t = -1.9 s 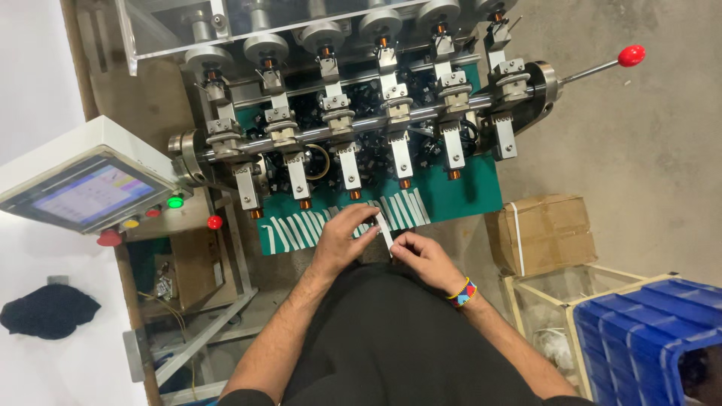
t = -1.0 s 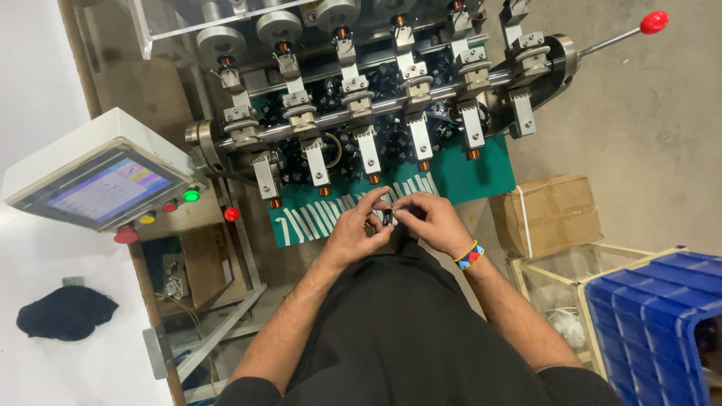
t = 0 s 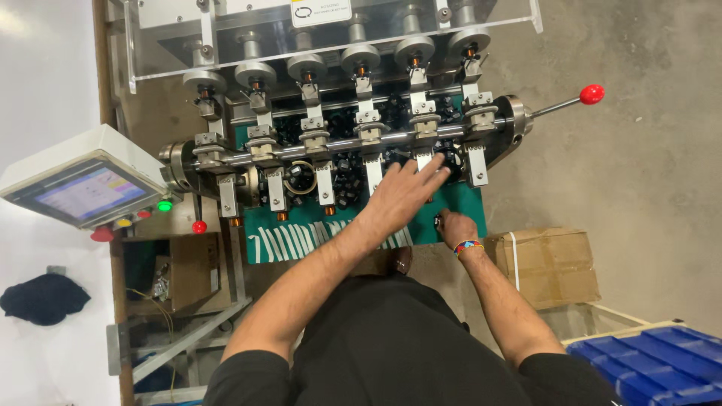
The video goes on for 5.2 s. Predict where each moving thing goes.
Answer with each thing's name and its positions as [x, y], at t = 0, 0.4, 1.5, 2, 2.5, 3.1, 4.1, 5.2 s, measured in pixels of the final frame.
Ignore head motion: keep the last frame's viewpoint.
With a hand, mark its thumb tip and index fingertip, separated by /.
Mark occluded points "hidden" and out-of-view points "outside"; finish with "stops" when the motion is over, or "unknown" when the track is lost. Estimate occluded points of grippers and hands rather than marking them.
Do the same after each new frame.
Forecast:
small black bobbin with copper coil: [438, 222] [440, 211] [427, 212] stops
small black bobbin with copper coil: [422, 197] [422, 197] [332, 249] [305, 220] [335, 224] [335, 233] [332, 235] [331, 239]
white tape strip: [399, 223] [399, 223] [399, 223] [399, 223] [399, 223] hidden [355, 261] [356, 238]
left hand: [418, 191]/[438, 169] [395, 212]/[390, 219] [325, 264]/[333, 236] [309, 232]/[308, 208] [337, 236]/[338, 216] [337, 243]/[331, 227] [328, 251]/[332, 233] [335, 251]/[336, 205]
right hand: [436, 218]/[439, 211] [436, 209]/[436, 198] [350, 239]/[350, 263] [331, 251]/[328, 255] [344, 242]/[347, 242] [394, 207]/[395, 194] [344, 249]/[348, 232] [348, 235]/[349, 229]

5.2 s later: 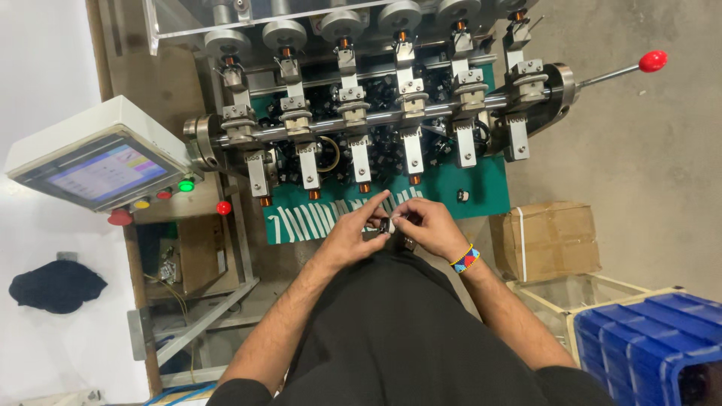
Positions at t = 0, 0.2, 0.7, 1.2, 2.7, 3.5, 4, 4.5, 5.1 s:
small black bobbin with copper coil: [384, 226] [399, 227] [456, 218] hidden [477, 182] stops
small black bobbin with copper coil: [414, 179] [414, 179] [414, 179] [414, 179] [388, 223] [410, 200] [370, 202] [373, 212] [360, 214]
left hand: [387, 238]/[387, 190] [400, 239]/[402, 211] [422, 211]/[401, 214] [419, 192]/[423, 201] [383, 233]/[385, 215] [403, 213]/[397, 200] [367, 212]/[362, 196] [371, 221]/[369, 201] [358, 223]/[354, 205]
right hand: [396, 221]/[396, 215] [409, 220]/[411, 217] [456, 222]/[459, 217] [446, 191]/[443, 182] [404, 217]/[405, 223] [418, 240]/[413, 242] [408, 237]/[403, 246] [371, 241]/[369, 246] [421, 198]/[423, 190]

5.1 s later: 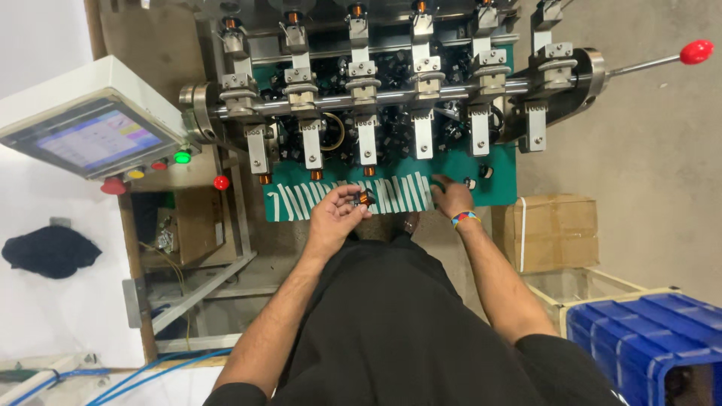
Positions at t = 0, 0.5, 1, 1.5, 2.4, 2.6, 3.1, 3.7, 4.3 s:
small black bobbin with copper coil: [364, 198] [381, 210] [403, 199] [362, 194] [383, 201] [397, 209] [479, 204] [473, 176] [473, 176]
small black bobbin with copper coil: [369, 170] [369, 170] [369, 170] [369, 170] [369, 170] [369, 170] [369, 170] [369, 170] [371, 213]
white tape strip: [428, 193] [428, 190] [412, 217] [381, 205] [376, 198] hidden hidden hidden hidden
left hand: [362, 208]/[358, 188] [385, 218]/[375, 200] [403, 217]/[409, 184] [372, 207]/[368, 185] [374, 209]/[379, 179] [384, 218]/[393, 190] [377, 152]/[360, 145] [342, 175]/[343, 177] [361, 223]/[359, 199]
right hand: [428, 184]/[430, 176] [419, 173]/[424, 173] [408, 200]/[408, 185] [395, 226]/[393, 228] [392, 211]/[392, 192] [397, 223]/[399, 199] [466, 203]/[476, 192] [429, 207]/[429, 192] [384, 200]/[378, 226]

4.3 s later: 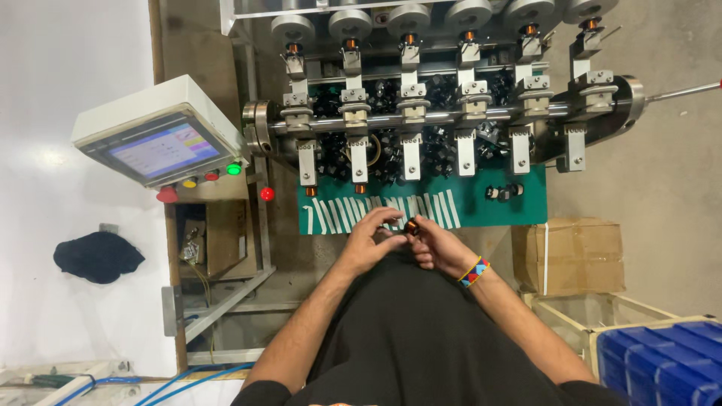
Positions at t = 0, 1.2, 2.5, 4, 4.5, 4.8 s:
small black bobbin with copper coil: [412, 228] [431, 207] [431, 222] [453, 238] [493, 198] [490, 206]
white tape strip: [453, 209] [453, 209] [432, 253] hidden hidden hidden
left hand: [402, 237]/[400, 213] [428, 218]/[421, 199] [423, 239]/[432, 218] [449, 233]/[436, 214] [350, 176]/[346, 170] [347, 193]/[350, 192]
right hand: [421, 216]/[414, 241] [436, 237]/[433, 243] [433, 232]/[436, 212] [456, 242]/[454, 228] [478, 206]/[487, 198] [407, 217]/[403, 204]

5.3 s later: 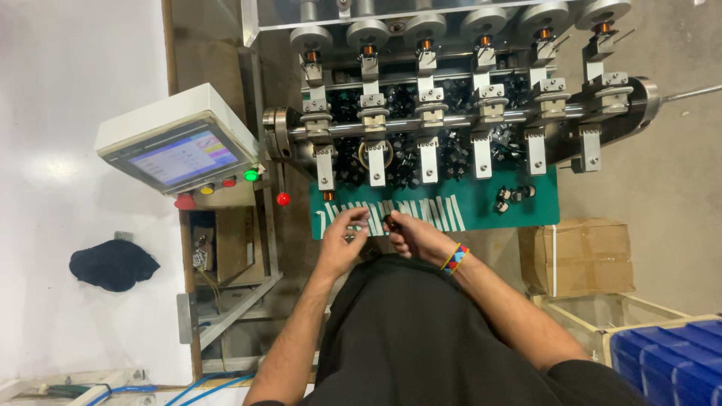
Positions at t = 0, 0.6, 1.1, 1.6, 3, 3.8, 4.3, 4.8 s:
small black bobbin with copper coil: [390, 222] [429, 220] [452, 240] [436, 221] [416, 214] [447, 226] [472, 242] [493, 217]
white tape strip: [458, 212] [458, 212] [458, 212] [458, 212] [417, 225] [448, 219] hidden hidden
left hand: [368, 230]/[369, 212] [419, 232]/[423, 209] [440, 246]/[440, 230] [430, 232]/[420, 214] [405, 220]/[409, 206] [443, 240]/[449, 203] [461, 237]/[452, 221] [365, 199]/[360, 197]
right hand: [394, 213]/[391, 232] [439, 207]/[429, 241] [465, 225]/[461, 227] [452, 245]/[446, 236] [437, 235]/[437, 233] [450, 228]/[448, 218] [478, 253]/[473, 231] [484, 217]/[490, 205]

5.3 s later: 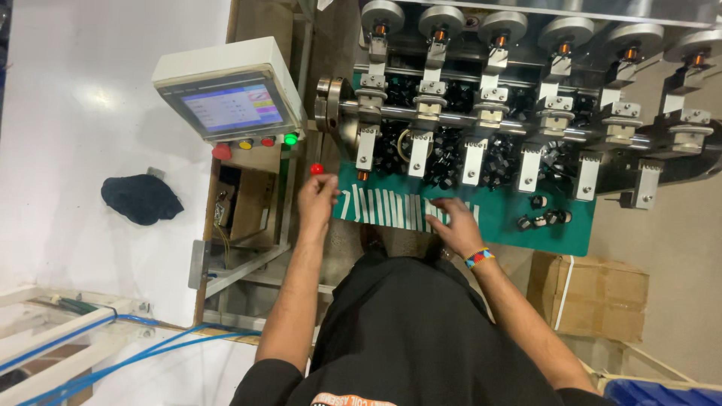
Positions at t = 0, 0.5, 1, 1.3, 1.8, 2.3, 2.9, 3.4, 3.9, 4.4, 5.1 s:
small black bobbin with copper coil: [362, 175] [366, 200] [418, 203] [449, 244] [463, 216] [439, 225] [449, 222] [431, 225] [442, 226] [484, 250] [534, 234]
white tape strip: [476, 213] [476, 213] [476, 213] [476, 213] [476, 213] [463, 226] [444, 244] [423, 229] [438, 225] hidden hidden
left hand: [337, 174]/[337, 174] [350, 209]/[349, 192] [413, 208]/[418, 191] [439, 250]/[448, 236] [458, 225]/[453, 206] [436, 235]/[430, 214] [441, 234]/[454, 213] [418, 223]/[430, 219] [434, 232]/[439, 189] [476, 249]/[470, 229] [520, 209]/[496, 168]
right hand: [427, 216]/[432, 200] [377, 198]/[372, 218] [441, 229]/[420, 246] [465, 223]/[458, 225] [458, 253]/[453, 253] [473, 211]/[474, 209] [454, 233]/[464, 214] [446, 229]/[449, 221] [445, 240]/[449, 220] [491, 255]/[495, 243] [519, 286]/[525, 274]

